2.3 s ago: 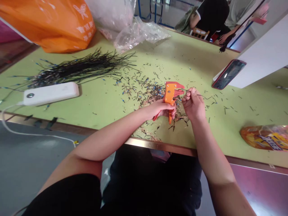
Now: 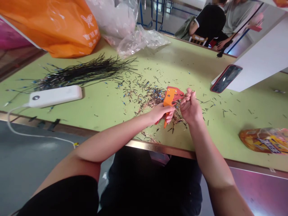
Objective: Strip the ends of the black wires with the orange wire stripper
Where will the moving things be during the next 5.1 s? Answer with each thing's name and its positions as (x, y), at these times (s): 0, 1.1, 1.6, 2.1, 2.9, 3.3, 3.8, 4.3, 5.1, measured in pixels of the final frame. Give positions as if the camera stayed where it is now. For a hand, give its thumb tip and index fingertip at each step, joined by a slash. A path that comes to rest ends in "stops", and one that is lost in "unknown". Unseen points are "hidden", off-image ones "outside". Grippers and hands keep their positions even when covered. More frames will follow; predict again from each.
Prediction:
black wire with blue tip: (197, 100) (196, 102) (196, 102) (192, 103) (193, 106) (193, 108) (194, 112) (194, 114) (203, 108)
left hand: (177, 109)/(169, 114) (174, 115)/(176, 117) (172, 112)/(174, 115) (170, 113)/(173, 115) (172, 112)/(174, 117) (172, 114)/(172, 119) (176, 113)/(169, 118) (176, 110)/(167, 115) (173, 113)/(173, 115)
right hand: (193, 88)/(187, 91) (191, 90)/(190, 94) (186, 96)/(191, 97) (179, 96)/(176, 107) (178, 102)/(175, 105) (176, 103)/(173, 104) (174, 103)/(172, 102) (172, 102)/(171, 104) (185, 95)/(185, 96)

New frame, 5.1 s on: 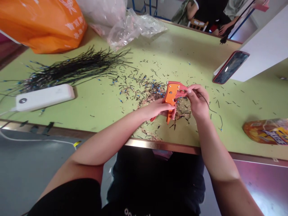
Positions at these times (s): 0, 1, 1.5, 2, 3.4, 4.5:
orange wire stripper: (170, 98) (170, 99) (171, 100) (168, 98) (169, 96) (165, 93)
black wire with blue tip: (207, 102) (205, 105) (202, 106) (201, 106) (200, 92) (205, 90)
left hand: (175, 109)/(174, 111) (176, 108)/(173, 110) (176, 108)/(173, 113) (178, 105)/(170, 111) (176, 102)/(172, 110) (170, 100)/(172, 103)
right hand: (187, 89)/(187, 90) (188, 90)/(189, 91) (189, 89)/(187, 91) (187, 89)/(186, 99) (204, 82)/(200, 96) (208, 79)/(206, 95)

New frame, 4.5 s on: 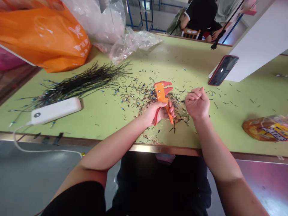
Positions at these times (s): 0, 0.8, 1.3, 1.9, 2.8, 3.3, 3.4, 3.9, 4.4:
orange wire stripper: (162, 98) (167, 103) (165, 102) (166, 103) (163, 101) (167, 108) stops
black wire with blue tip: (199, 92) (195, 94) (195, 94) (196, 95) (192, 94) (185, 97) stops
left hand: (167, 105)/(169, 107) (174, 112)/(172, 113) (173, 111)/(169, 113) (176, 111)/(167, 116) (168, 108)/(169, 112) (172, 118)/(173, 122) (173, 117)/(173, 122) (176, 117)/(169, 121) (176, 117)/(167, 121)
right hand: (201, 83)/(201, 97) (193, 85)/(196, 99) (193, 84)/(196, 98) (192, 86)/(195, 98) (189, 89)/(192, 99) (178, 93)/(183, 106) (178, 93)/(183, 106) (175, 96)/(180, 106) (176, 94)/(179, 106)

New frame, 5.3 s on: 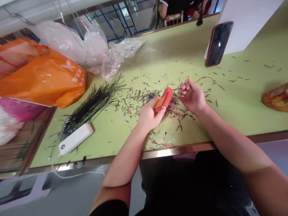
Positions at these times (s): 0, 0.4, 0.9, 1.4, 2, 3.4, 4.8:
orange wire stripper: (163, 101) (152, 97) (157, 101) (157, 100) (151, 98) (153, 102) (155, 100)
black wire with blue tip: (196, 81) (194, 84) (210, 81) (222, 90) (218, 86) (197, 88) (188, 121)
left hand: (165, 107)/(164, 102) (159, 100)/(165, 94) (161, 103)/(168, 100) (160, 102)/(167, 100) (151, 93)/(166, 98) (154, 99)/(169, 98) (155, 95)/(170, 99)
right hand: (187, 73)/(190, 89) (182, 76)/(186, 94) (181, 87)/(182, 101) (178, 92)/(175, 103) (184, 82)/(185, 97) (187, 82)/(186, 100) (169, 105)/(167, 104)

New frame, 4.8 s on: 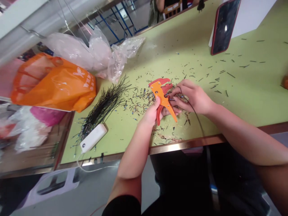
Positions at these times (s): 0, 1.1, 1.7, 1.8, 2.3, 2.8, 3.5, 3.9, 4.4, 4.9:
orange wire stripper: (160, 96) (163, 97) (164, 97) (164, 97) (166, 96) (162, 96) (163, 97) stops
black wire with blue tip: (196, 113) (217, 108) (214, 87) (217, 89) (220, 104) (219, 86) (205, 75) (203, 78) (204, 78) (203, 82)
left hand: (159, 91)/(176, 94) (163, 94)/(176, 94) (164, 98)/(175, 93) (164, 98)/(175, 93) (168, 100)/(175, 93) (161, 95)/(176, 95) (164, 98)/(179, 96) (168, 100)/(180, 100) (174, 102)/(176, 108) (172, 96)/(171, 109)
right hand: (174, 99)/(173, 98) (176, 95)/(176, 97) (175, 100)/(175, 104) (176, 100)/(175, 103) (176, 99)/(175, 102) (176, 93)/(177, 97) (186, 78)/(185, 79) (181, 82)/(181, 83) (181, 81)/(181, 83) (181, 81)/(181, 78)

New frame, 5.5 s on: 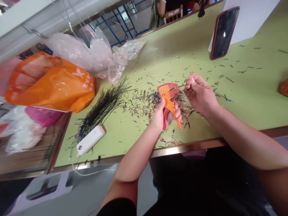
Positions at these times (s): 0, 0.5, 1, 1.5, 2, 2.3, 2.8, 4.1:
orange wire stripper: (167, 100) (156, 98) (167, 104) stops
black wire with blue tip: (205, 86) (205, 86) (198, 93) (197, 92) (197, 92) (198, 90) (198, 91) hidden
left hand: (165, 96)/(176, 110) (149, 90)/(164, 104) (162, 96)/(176, 112) (160, 95)/(174, 112) (162, 95)/(176, 113) (163, 95)/(174, 113) (163, 95)/(171, 115) (161, 95)/(173, 113)
right hand: (189, 81)/(188, 82) (186, 78)/(188, 80) (175, 93)/(175, 95) (175, 93)/(177, 96) (176, 93)/(177, 95) (174, 93)/(176, 95) (173, 94)/(175, 97) unknown

